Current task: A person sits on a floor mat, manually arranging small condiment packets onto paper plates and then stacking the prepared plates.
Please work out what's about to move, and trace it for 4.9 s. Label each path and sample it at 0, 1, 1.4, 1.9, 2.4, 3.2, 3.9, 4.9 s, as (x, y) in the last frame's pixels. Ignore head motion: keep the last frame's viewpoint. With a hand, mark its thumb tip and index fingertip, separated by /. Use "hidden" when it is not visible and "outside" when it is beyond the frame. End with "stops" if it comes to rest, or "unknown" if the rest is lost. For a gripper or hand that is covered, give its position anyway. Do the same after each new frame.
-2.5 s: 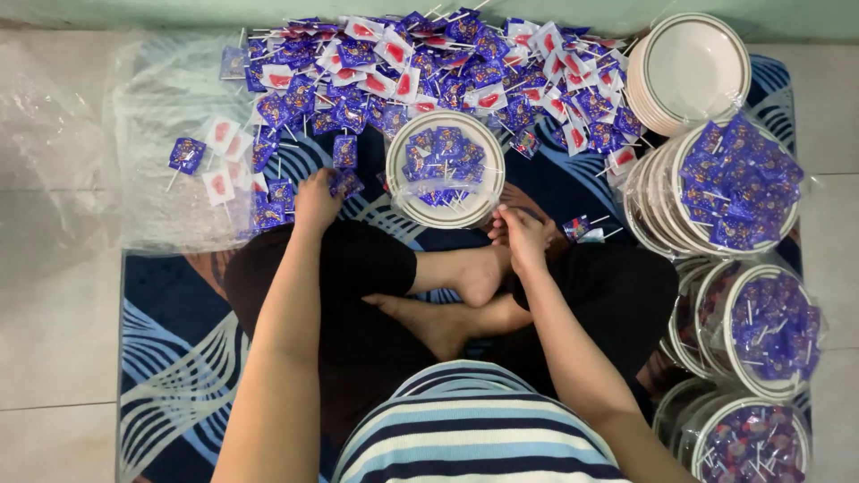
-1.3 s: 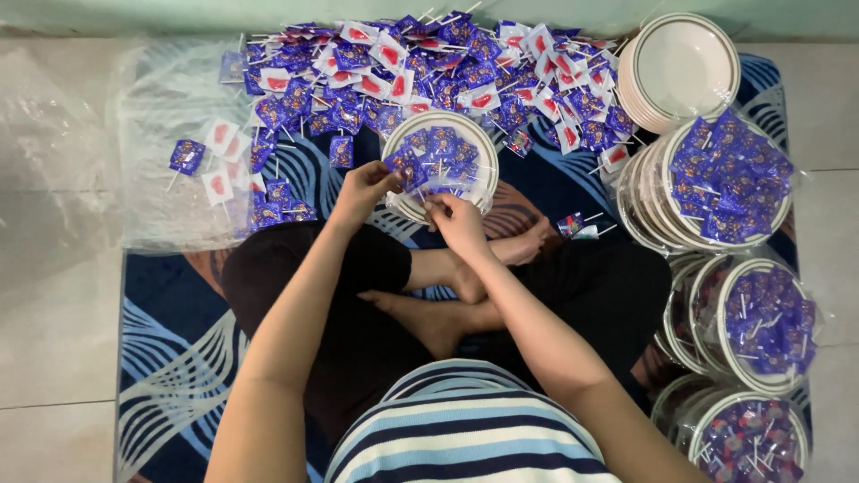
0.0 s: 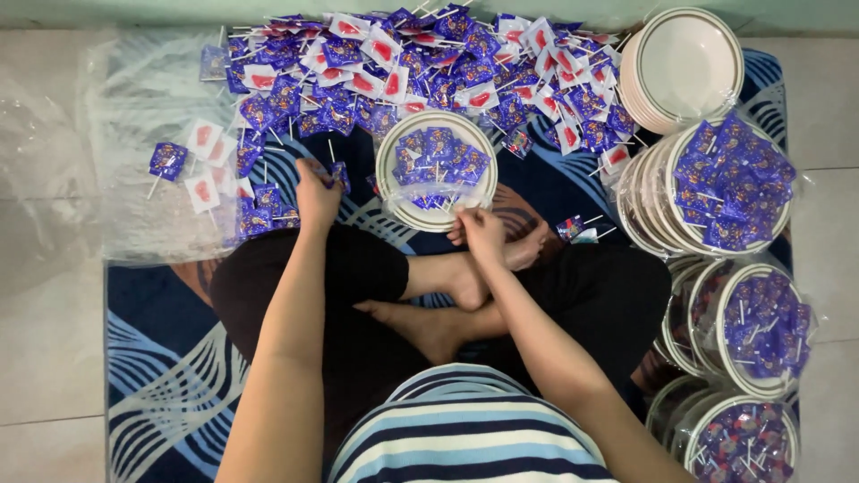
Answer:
purple lollipop packet: (338, 177) (419, 213) (438, 205) (434, 200) (433, 198) hidden hidden hidden
purple lollipop packet: hidden hidden hidden hidden hidden (310, 115) (332, 130) (355, 145)
left hand: (340, 184)/(316, 167) (400, 204)/(401, 182) (320, 197)/(316, 187) (318, 195)/(311, 179) (298, 134)/(298, 138) (305, 150)/(307, 150) (339, 172)/(337, 169) (345, 183)/(346, 179)
right hand: (455, 212)/(453, 217) (449, 219)/(452, 214) (467, 217)/(469, 218) (459, 204)/(460, 200) (500, 205)/(499, 201) (515, 121)/(530, 108) (512, 135)/(502, 102) (555, 152)/(557, 152)

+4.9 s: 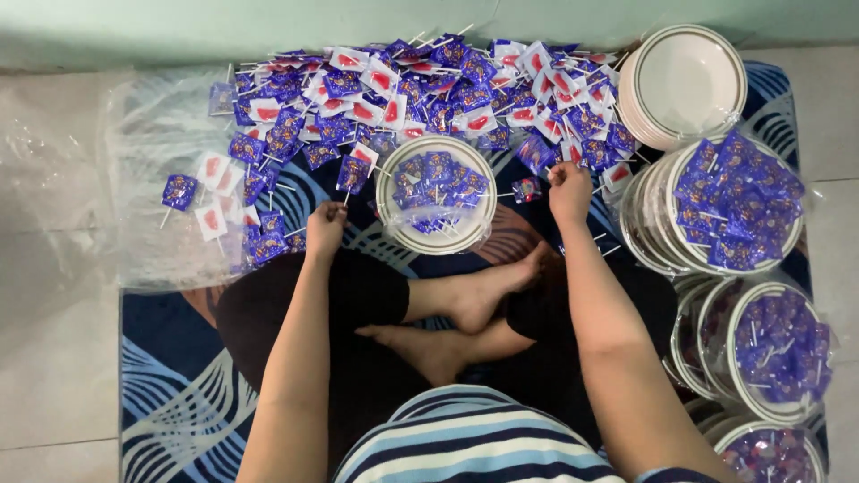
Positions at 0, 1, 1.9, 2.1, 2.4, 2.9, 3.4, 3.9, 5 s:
purple lollipop packet: (353, 174) (350, 182) (366, 181) (391, 190) (431, 213) (432, 221) (421, 217) (422, 221) hidden
purple lollipop packet: (536, 153) (427, 220) (414, 220) hidden hidden hidden hidden hidden hidden
left hand: (344, 211)/(346, 207) (347, 218)/(347, 214) (358, 217)/(357, 213) (375, 221)/(376, 214) (389, 233)/(392, 225) (351, 220)/(353, 216) (350, 221)/(353, 217) (347, 216)/(348, 212) (341, 198)/(331, 189)
right hand: (551, 175)/(554, 174) (437, 227)/(443, 227) (422, 224)/(429, 221) (421, 225)/(426, 221) (432, 221)/(434, 231) (436, 223)/(435, 227) (431, 210)/(430, 218) (455, 219)/(451, 225) (522, 200)/(533, 189)

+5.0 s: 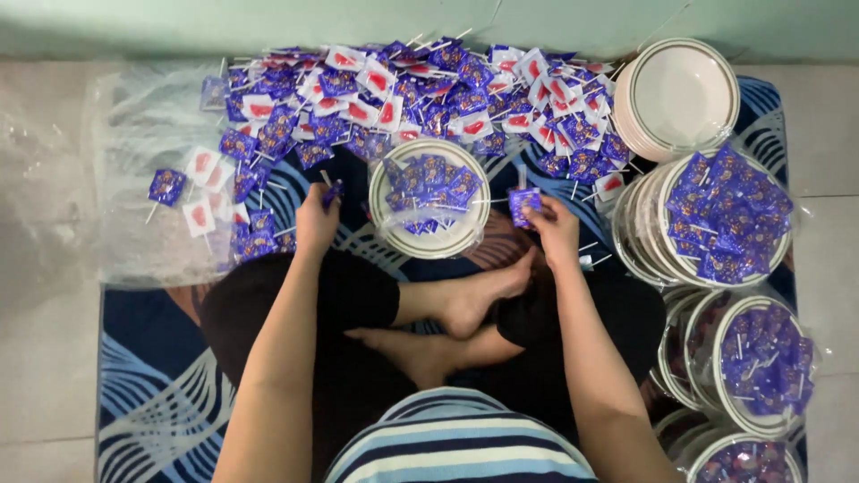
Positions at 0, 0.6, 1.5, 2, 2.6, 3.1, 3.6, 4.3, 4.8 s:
purple lollipop packet: (525, 205) (428, 237) (418, 232) hidden hidden hidden hidden hidden hidden
purple lollipop packet: (330, 193) (350, 218) (372, 221) (416, 238) (426, 232) stops
purple lollipop packet: hidden hidden hidden hidden hidden hidden hidden (330, 191) (341, 217)
left hand: (339, 200)/(330, 190) (351, 224)/(344, 220) (366, 228)/(364, 214) (366, 225)/(368, 218) (352, 224)/(354, 217) (349, 183)/(341, 166) (350, 167)/(346, 130) (332, 215)/(332, 187) (343, 230)/(330, 207)
right hand: (523, 207)/(533, 197) (426, 247)/(424, 227) (435, 228)/(431, 219) (445, 249)/(449, 246) (459, 235)/(463, 232) (501, 169)/(494, 159) (489, 153)/(488, 130) (510, 166)/(512, 163) (459, 246)/(452, 231)

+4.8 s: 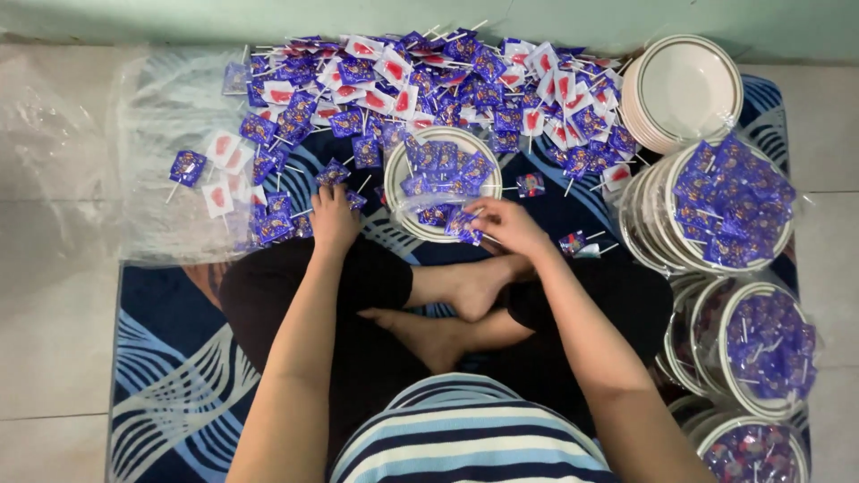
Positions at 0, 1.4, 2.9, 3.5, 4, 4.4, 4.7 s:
purple lollipop packet: (464, 225) (446, 221) (464, 213) hidden hidden hidden hidden
purple lollipop packet: (353, 200) (350, 197) (440, 225) (463, 213) (443, 215) stops
left hand: (355, 212)/(343, 190) (356, 203)/(345, 192) (404, 209)/(405, 201) (383, 212)/(382, 205) (382, 209)/(382, 202) (343, 190)/(331, 174) (340, 187)/(327, 168)
right hand: (472, 224)/(464, 209) (457, 240)/(452, 226) (468, 236)/(471, 236) (464, 241)/(466, 232) (461, 223)/(459, 216) (533, 171)/(530, 168) (525, 153)/(531, 139)

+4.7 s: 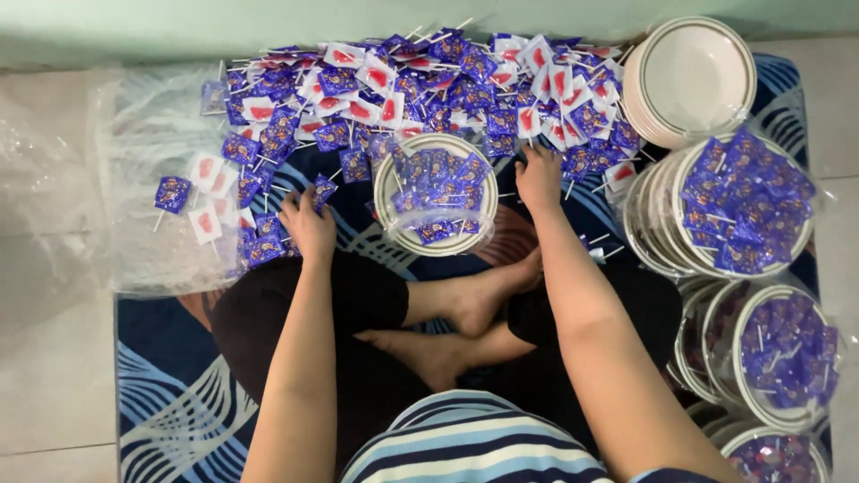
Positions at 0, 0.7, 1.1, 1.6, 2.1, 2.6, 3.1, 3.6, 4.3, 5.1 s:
purple lollipop packet: (322, 189) (327, 197) (334, 204) (337, 205) (364, 211) (381, 232) (432, 230) (431, 231) (435, 235) hidden
purple lollipop packet: hidden (489, 203) (439, 232) (426, 216) hidden hidden hidden hidden hidden hidden
left hand: (326, 209)/(312, 191) (332, 209)/(325, 202) (338, 220)/(334, 214) (337, 222)/(332, 214) (355, 222)/(349, 207) (368, 236)/(363, 230) (336, 220)/(338, 215) (332, 211)/(328, 204) (335, 164)/(343, 143) (325, 214)/(297, 199)
right hand: (517, 161)/(523, 145) (514, 230)/(509, 217) (459, 251)/(458, 253) (411, 224)/(411, 234) (428, 229)/(431, 232) (409, 252)/(408, 246) (459, 244)/(459, 241) (450, 233)/(455, 230) (549, 152)/(570, 129) (501, 187)/(509, 186)

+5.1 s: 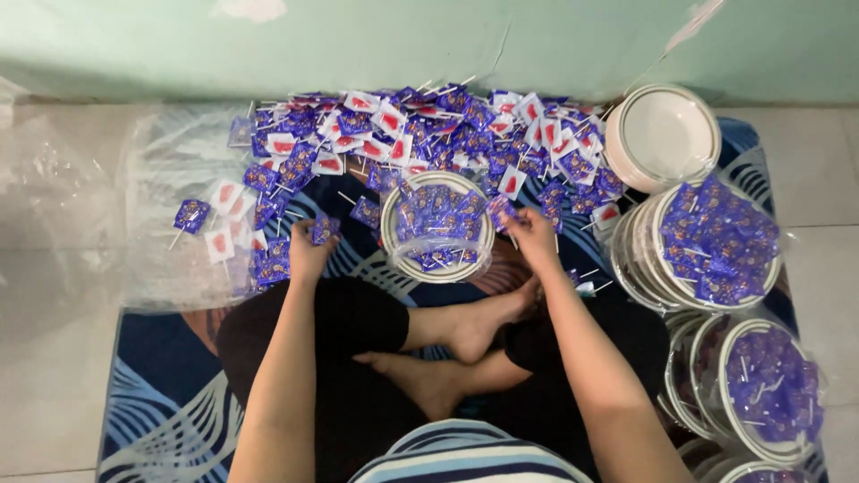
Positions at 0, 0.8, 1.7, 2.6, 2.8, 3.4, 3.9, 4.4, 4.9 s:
purple lollipop packet: (501, 212) (453, 260) (443, 256) (428, 258) (426, 255) hidden hidden hidden hidden
purple lollipop packet: (323, 229) (333, 233) (357, 224) (360, 225) (362, 221) (409, 239) (446, 275) (437, 259) (440, 253)
purple lollipop packet: (366, 211) (366, 211) (366, 211) (366, 211) (366, 211) (366, 211) (366, 211) (361, 215) (327, 227)
left hand: (337, 239)/(312, 224) (327, 240)/(332, 238) (356, 258)/(355, 238) (357, 256)/(354, 237) (357, 251)/(354, 240) (391, 252)/(393, 243) (341, 231)/(340, 224) (340, 230)/(354, 208) (322, 246)/(311, 238)
right hand: (502, 218)/(509, 218) (470, 270)/(464, 268) (441, 277)/(438, 274) (448, 240)/(446, 244) (448, 238)/(442, 242) (411, 239)/(412, 246) (456, 278)/(452, 273) (442, 270)/(445, 266) (445, 279)/(446, 274)

